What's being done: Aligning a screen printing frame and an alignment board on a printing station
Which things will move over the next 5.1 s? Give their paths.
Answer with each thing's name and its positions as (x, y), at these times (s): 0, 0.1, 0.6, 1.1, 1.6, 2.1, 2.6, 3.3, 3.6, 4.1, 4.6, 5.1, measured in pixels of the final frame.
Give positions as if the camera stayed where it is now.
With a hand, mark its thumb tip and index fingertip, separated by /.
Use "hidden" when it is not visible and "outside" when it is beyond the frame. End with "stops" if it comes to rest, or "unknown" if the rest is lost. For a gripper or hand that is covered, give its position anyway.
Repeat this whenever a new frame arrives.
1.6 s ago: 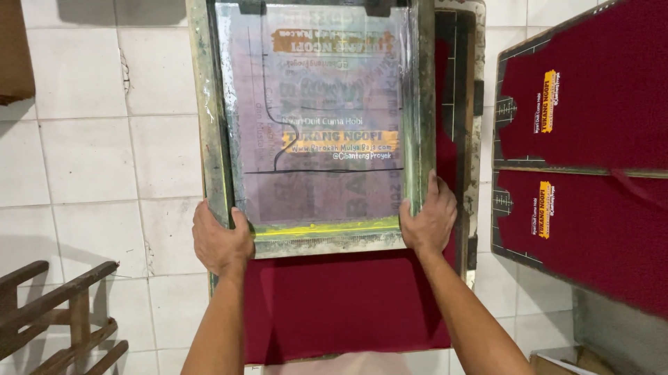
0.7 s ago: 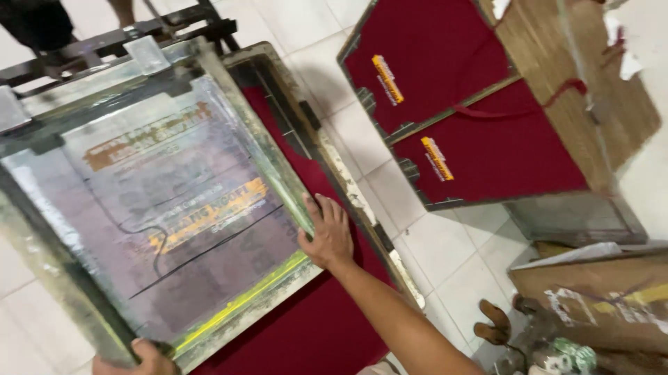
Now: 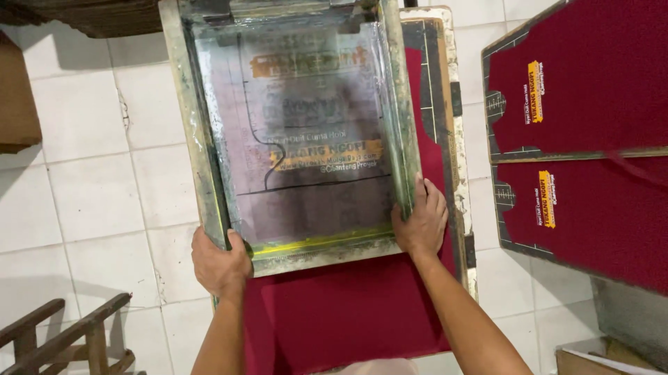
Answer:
left hand: (232, 231)/(205, 225) (232, 231)/(205, 226) (232, 232)/(205, 226) (232, 232)/(205, 226) (233, 232)/(205, 227) (234, 232)/(206, 227) (229, 236)/(203, 226) (220, 198)/(175, 180) (154, 69)/(169, 81) (175, 71)/(186, 105) (167, 71)/(183, 106) (167, 74)/(178, 107)
right hand: (398, 209)/(418, 176) (398, 209)/(418, 176) (399, 207)/(419, 175) (398, 206)/(419, 174) (400, 205)/(419, 173) (400, 208)/(420, 176) (404, 208)/(417, 176) (402, 168)/(417, 142) (422, 24)/(420, 51) (391, 41)/(402, 64) stops

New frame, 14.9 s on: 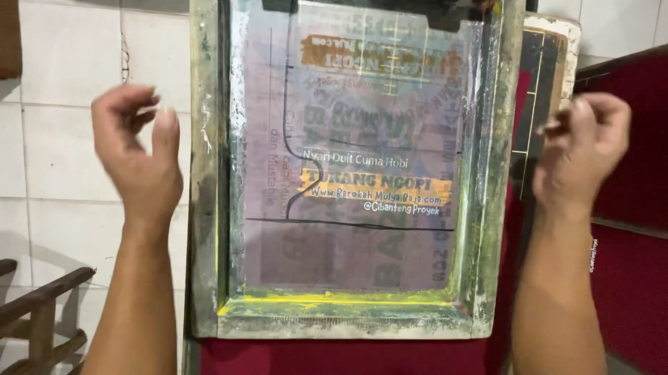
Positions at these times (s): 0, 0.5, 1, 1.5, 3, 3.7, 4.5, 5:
alignment board with maroon fabric: (367, 227) (364, 229) (362, 228) (365, 231) (363, 223) (361, 264) (370, 313) (367, 283)
left hand: (164, 107)/(145, 93) (188, 291)/(206, 283) (190, 287)/(215, 285) (193, 287)/(217, 286) (192, 286)/(218, 283) (183, 364)/(155, 351) outside outside
right hand: (575, 104)/(584, 106) (524, 291)/(513, 298) (515, 289)/(512, 296) (520, 289)/(514, 294) (517, 286)/(510, 290) (535, 317)/(522, 297) outside outside

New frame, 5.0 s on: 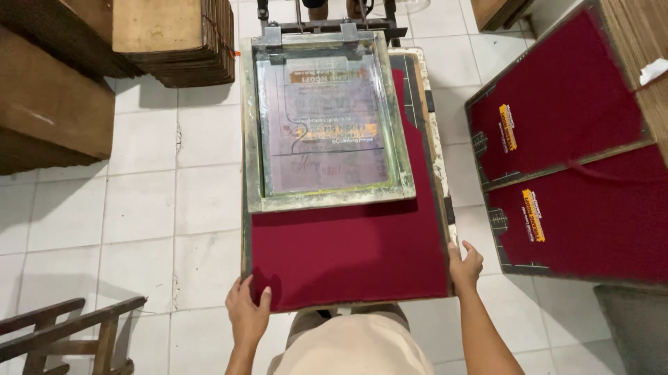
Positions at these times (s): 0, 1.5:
left hand: (266, 286)/(250, 274) (267, 243)/(239, 244)
right hand: (453, 243)/(463, 241) (442, 206)/(440, 219)

